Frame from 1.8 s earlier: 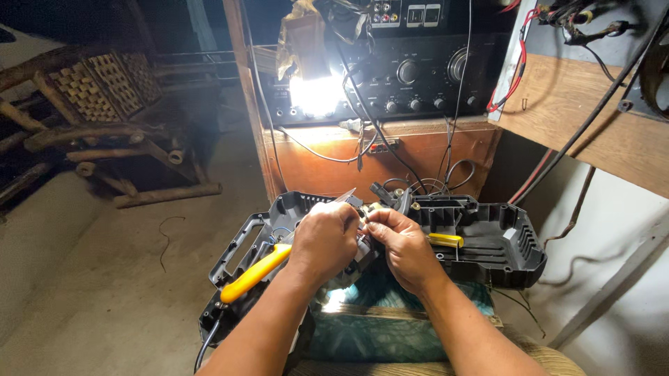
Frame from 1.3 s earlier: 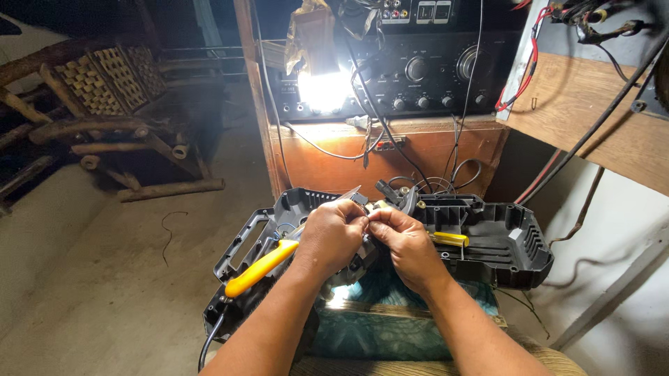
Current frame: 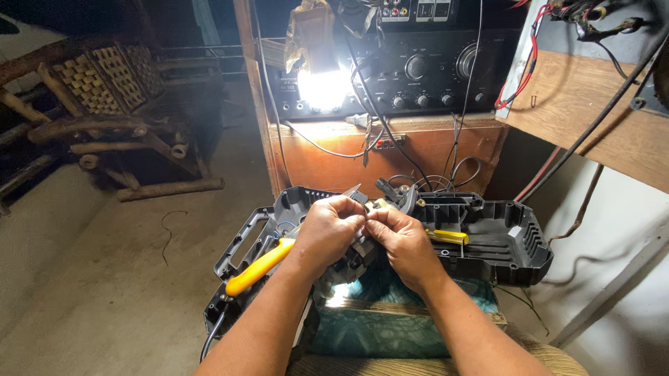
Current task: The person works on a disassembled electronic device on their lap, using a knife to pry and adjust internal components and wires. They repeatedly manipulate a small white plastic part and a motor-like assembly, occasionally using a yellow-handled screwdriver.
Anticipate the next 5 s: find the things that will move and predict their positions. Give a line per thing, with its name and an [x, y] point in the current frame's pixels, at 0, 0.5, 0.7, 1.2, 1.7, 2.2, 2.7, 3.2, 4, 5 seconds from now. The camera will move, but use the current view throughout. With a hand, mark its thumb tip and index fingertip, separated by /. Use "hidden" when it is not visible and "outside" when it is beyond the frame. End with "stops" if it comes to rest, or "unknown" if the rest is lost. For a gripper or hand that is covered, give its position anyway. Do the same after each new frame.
motor assembly with white plastic fan: [361, 249] [361, 249] [363, 249] [371, 251] hidden hidden hidden [361, 242] [377, 241] [376, 240]
left hand: [363, 218]/[364, 216] [360, 220]/[361, 223] [359, 216]/[356, 217] [361, 218]/[353, 216] [364, 222]/[351, 210] [363, 221]/[350, 210] [361, 220]/[350, 211] [349, 203]/[344, 203] [371, 228]/[367, 225] [370, 222]/[366, 220]
right hand: [368, 224]/[361, 225] [369, 223]/[361, 226] [368, 224]/[360, 227] [368, 224]/[360, 226] [366, 221]/[359, 225] [367, 219]/[359, 223] [370, 218]/[364, 222] [377, 217]/[371, 217] [375, 212]/[367, 213] [375, 218]/[368, 218]

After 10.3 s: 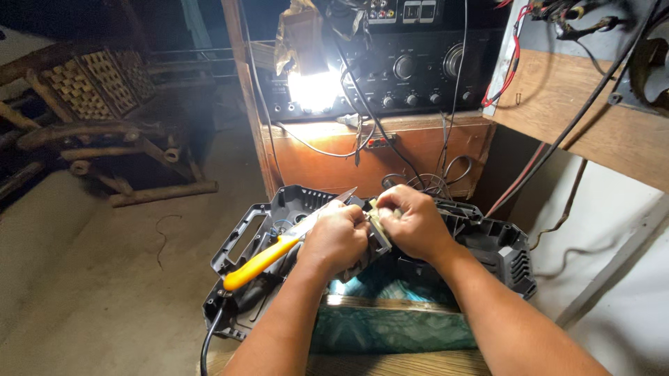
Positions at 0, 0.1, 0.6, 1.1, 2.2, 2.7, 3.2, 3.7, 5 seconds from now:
yellow-handled knife: [291, 238] [291, 238] [291, 238] [291, 238] [291, 238] [291, 238] [300, 231] [297, 223] [375, 236]
motor assembly with white plastic fan: [372, 242] [372, 248] [374, 245] [361, 248] [349, 249] [349, 247] [349, 248] [351, 249] [378, 260]
left hand: [369, 225]/[363, 225] [369, 223]/[365, 223] [370, 227]/[368, 221] [363, 216]/[365, 213] [353, 212]/[358, 200] [342, 210]/[344, 199] [298, 241]/[296, 234] [289, 238]/[292, 222] [376, 245]/[361, 211]
right hand: [384, 210]/[381, 206] [376, 221]/[375, 211] [376, 205]/[375, 216] [370, 207]/[365, 218] [365, 230]/[364, 220] [363, 231]/[359, 232] [362, 227]/[359, 226] [363, 229]/[359, 227] [379, 242]/[371, 228]

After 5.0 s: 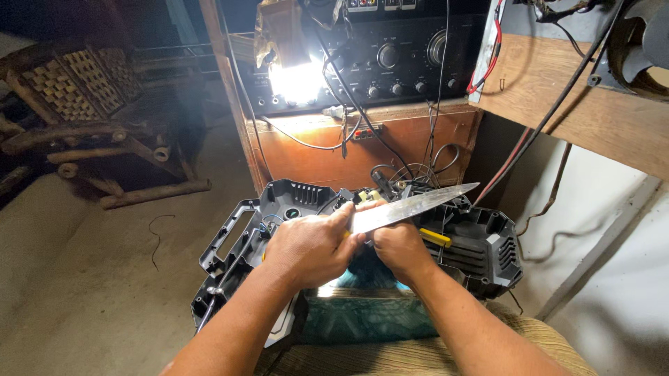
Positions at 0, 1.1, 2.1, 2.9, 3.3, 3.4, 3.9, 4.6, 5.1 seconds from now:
yellow-handled knife: [350, 225] [348, 223] [346, 224] [346, 220] [302, 198] [297, 213] [291, 216] stops
motor assembly with white plastic fan: [365, 251] [363, 249] [362, 248] [363, 246] [340, 238] [342, 236] [343, 236] [369, 234] [368, 232]
left hand: [361, 236]/[347, 202] [357, 230]/[350, 205] [354, 232]/[350, 210] [354, 229]/[346, 216] [317, 201]/[300, 184] [310, 218]/[291, 208] [299, 219]/[285, 216] [370, 218]/[355, 214] [364, 214]/[355, 217]
right hand: [365, 234]/[357, 219] [366, 233]/[355, 231] [370, 230]/[356, 224] [364, 229]/[355, 227] [361, 214]/[356, 212] [362, 211]/[358, 207] [362, 209]/[360, 205] [367, 206]/[361, 201] [370, 208]/[363, 200]

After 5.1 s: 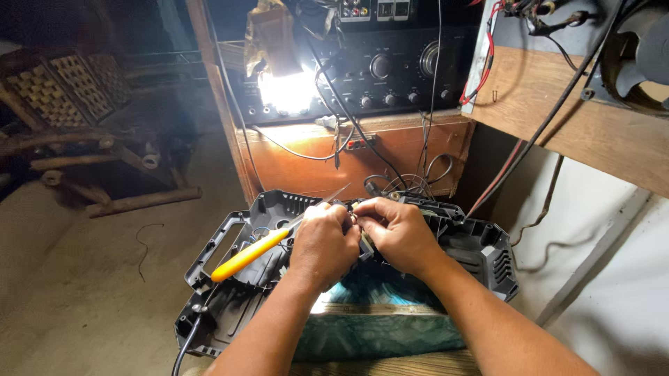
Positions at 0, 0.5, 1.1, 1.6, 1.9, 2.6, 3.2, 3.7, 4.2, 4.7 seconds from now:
right hand: [363, 222]/[356, 213] [360, 225]/[356, 217] [363, 219]/[367, 218] [369, 208]/[370, 208] [377, 193]/[375, 190] [363, 219]/[365, 215] [367, 220]/[368, 220] [366, 222]/[366, 219] [361, 221]/[365, 218] [364, 214]/[363, 215]

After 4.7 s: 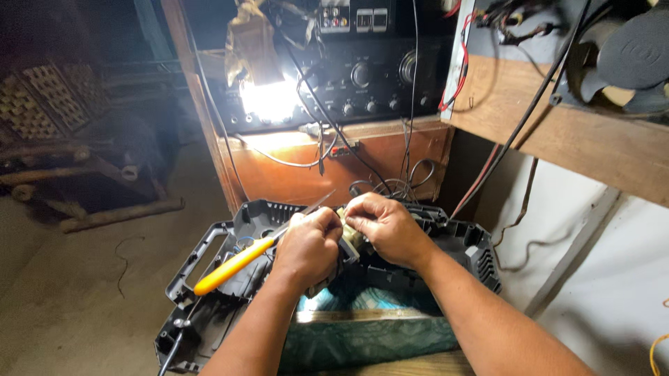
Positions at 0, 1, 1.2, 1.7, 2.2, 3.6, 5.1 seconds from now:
motor assembly with white plastic fan: [344, 251] [337, 258] [340, 256] [340, 256] [339, 257] [324, 258] [321, 257]
left hand: [339, 231]/[336, 229] [336, 230]/[336, 226] [336, 228]/[332, 226] [337, 230]/[335, 227] [337, 229]/[335, 227] [296, 201]/[303, 192] [242, 225]/[244, 221]

